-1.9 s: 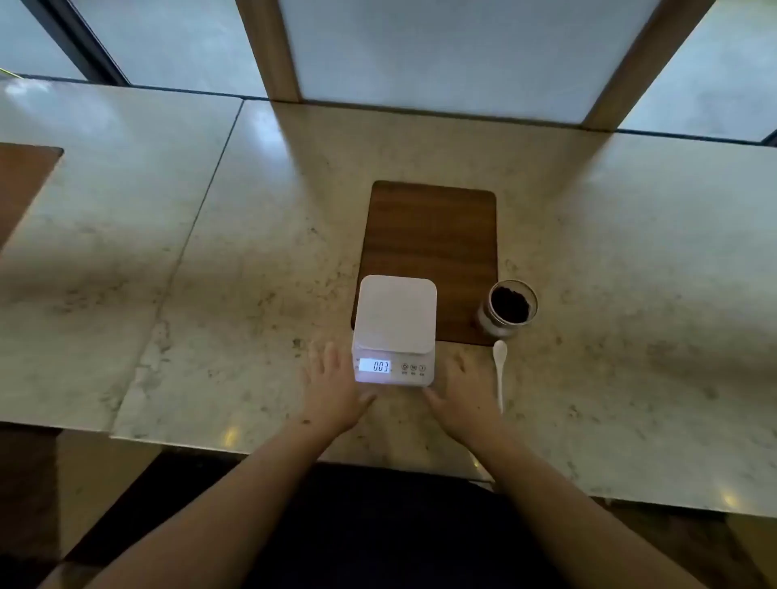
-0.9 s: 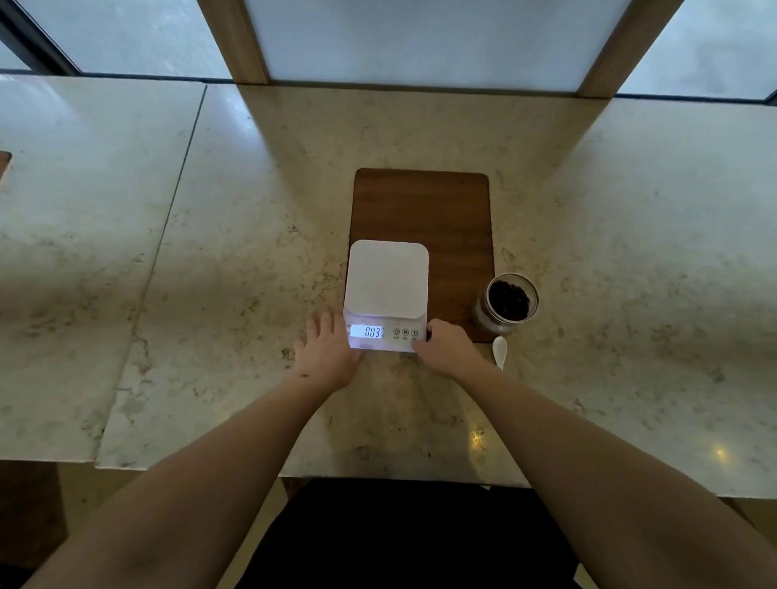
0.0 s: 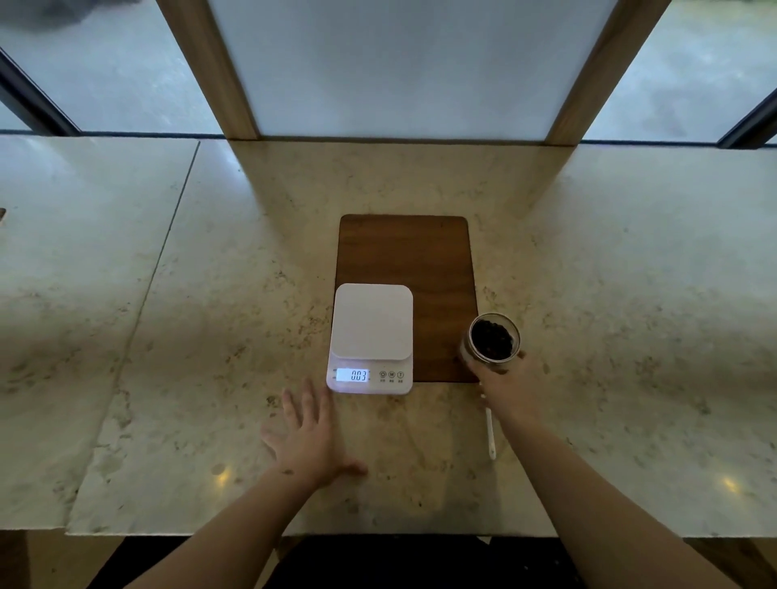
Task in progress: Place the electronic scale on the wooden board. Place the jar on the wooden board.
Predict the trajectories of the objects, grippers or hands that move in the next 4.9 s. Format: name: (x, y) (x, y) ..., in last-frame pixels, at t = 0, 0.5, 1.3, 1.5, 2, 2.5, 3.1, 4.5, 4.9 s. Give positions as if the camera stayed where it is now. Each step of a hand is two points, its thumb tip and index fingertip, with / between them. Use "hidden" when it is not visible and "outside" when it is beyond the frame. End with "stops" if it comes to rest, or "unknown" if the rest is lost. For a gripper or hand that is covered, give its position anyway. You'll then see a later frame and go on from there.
glass jar of coffee beans: (492, 341) (476, 302) stops
white spoon: (489, 423) (489, 423) (489, 423) (489, 423) (487, 402) (472, 380) (499, 283) (493, 298) (493, 298)
right hand: (463, 354)/(494, 348) (451, 312)/(480, 300) (411, 388)/(415, 369) (411, 387)/(414, 373) (484, 413)/(500, 409) (483, 394)/(481, 410) (519, 284)/(524, 295) (510, 300)/(503, 308) (511, 301)/(505, 309)

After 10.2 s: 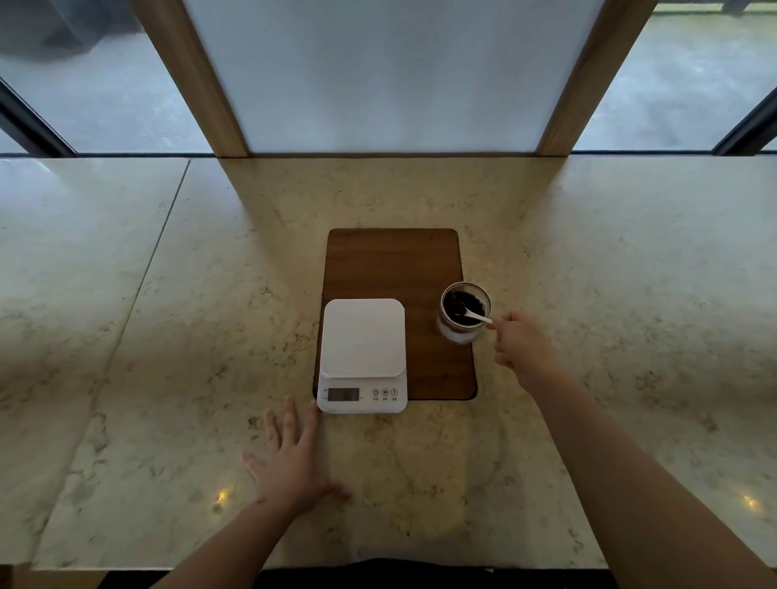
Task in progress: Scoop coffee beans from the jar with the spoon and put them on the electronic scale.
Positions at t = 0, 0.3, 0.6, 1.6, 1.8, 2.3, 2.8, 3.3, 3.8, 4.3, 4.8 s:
white spoon: (477, 317) (478, 317) (477, 317) (472, 304) (449, 302) (395, 329) (391, 331) (389, 328) (455, 288) (477, 300) (478, 312)
right hand: (498, 320)/(490, 330) (501, 322)/(491, 331) (501, 322)/(490, 331) (496, 311)/(489, 320) (474, 307)/(467, 316) (417, 330)/(412, 338) (410, 331)/(411, 343) (407, 330)/(409, 341) (480, 294)/(477, 305) (509, 303)/(505, 306) (499, 307)/(497, 318)

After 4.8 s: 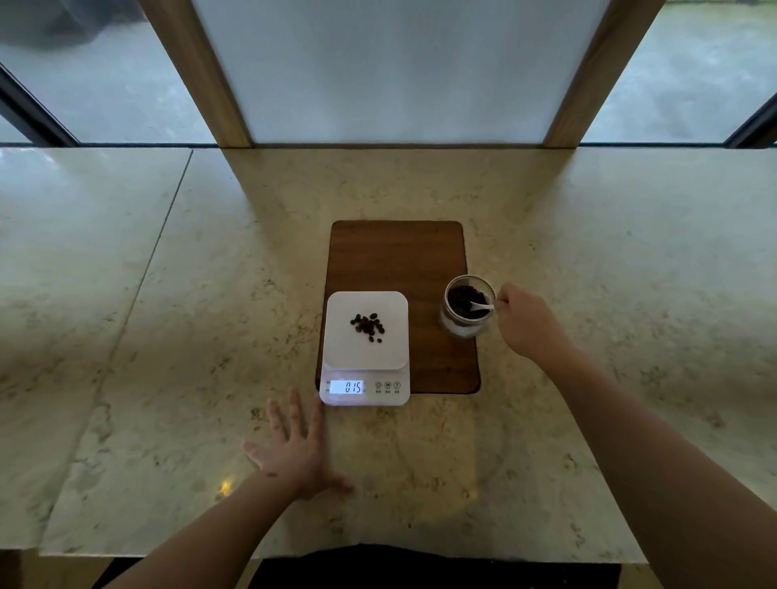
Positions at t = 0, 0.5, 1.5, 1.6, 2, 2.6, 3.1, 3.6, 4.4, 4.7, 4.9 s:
white spoon: (482, 306) (484, 311) (482, 310) (482, 309) (484, 310) (486, 305) (441, 302) (397, 325) (405, 322) (401, 313) (414, 299)
right hand: (504, 300)/(501, 312) (500, 307)/(498, 315) (504, 313)/(495, 321) (506, 314)/(498, 321) (508, 315)/(501, 320) (509, 312)/(501, 316) (468, 305)/(464, 311) (421, 328)/(417, 334) (424, 322)/(424, 333) (425, 319)/(422, 330) (437, 311)/(432, 321)

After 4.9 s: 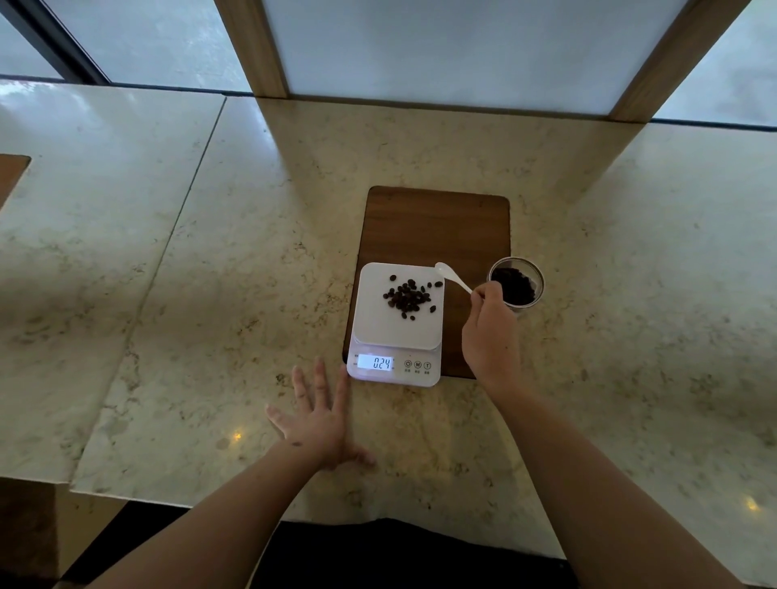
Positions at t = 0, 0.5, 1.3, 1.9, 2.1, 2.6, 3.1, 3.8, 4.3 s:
white spoon: (455, 278) (440, 287) (442, 320) (496, 362) (503, 360) (503, 354) (499, 357) (509, 359) (507, 359)
right hand: (479, 293)/(472, 303) (461, 298)/(456, 310) (465, 346)/(453, 351) (488, 389)/(485, 401) (496, 384)/(491, 390) (502, 376)/(499, 383) (502, 379)/(500, 384) (510, 385)/(510, 388) (507, 387)/(515, 399)

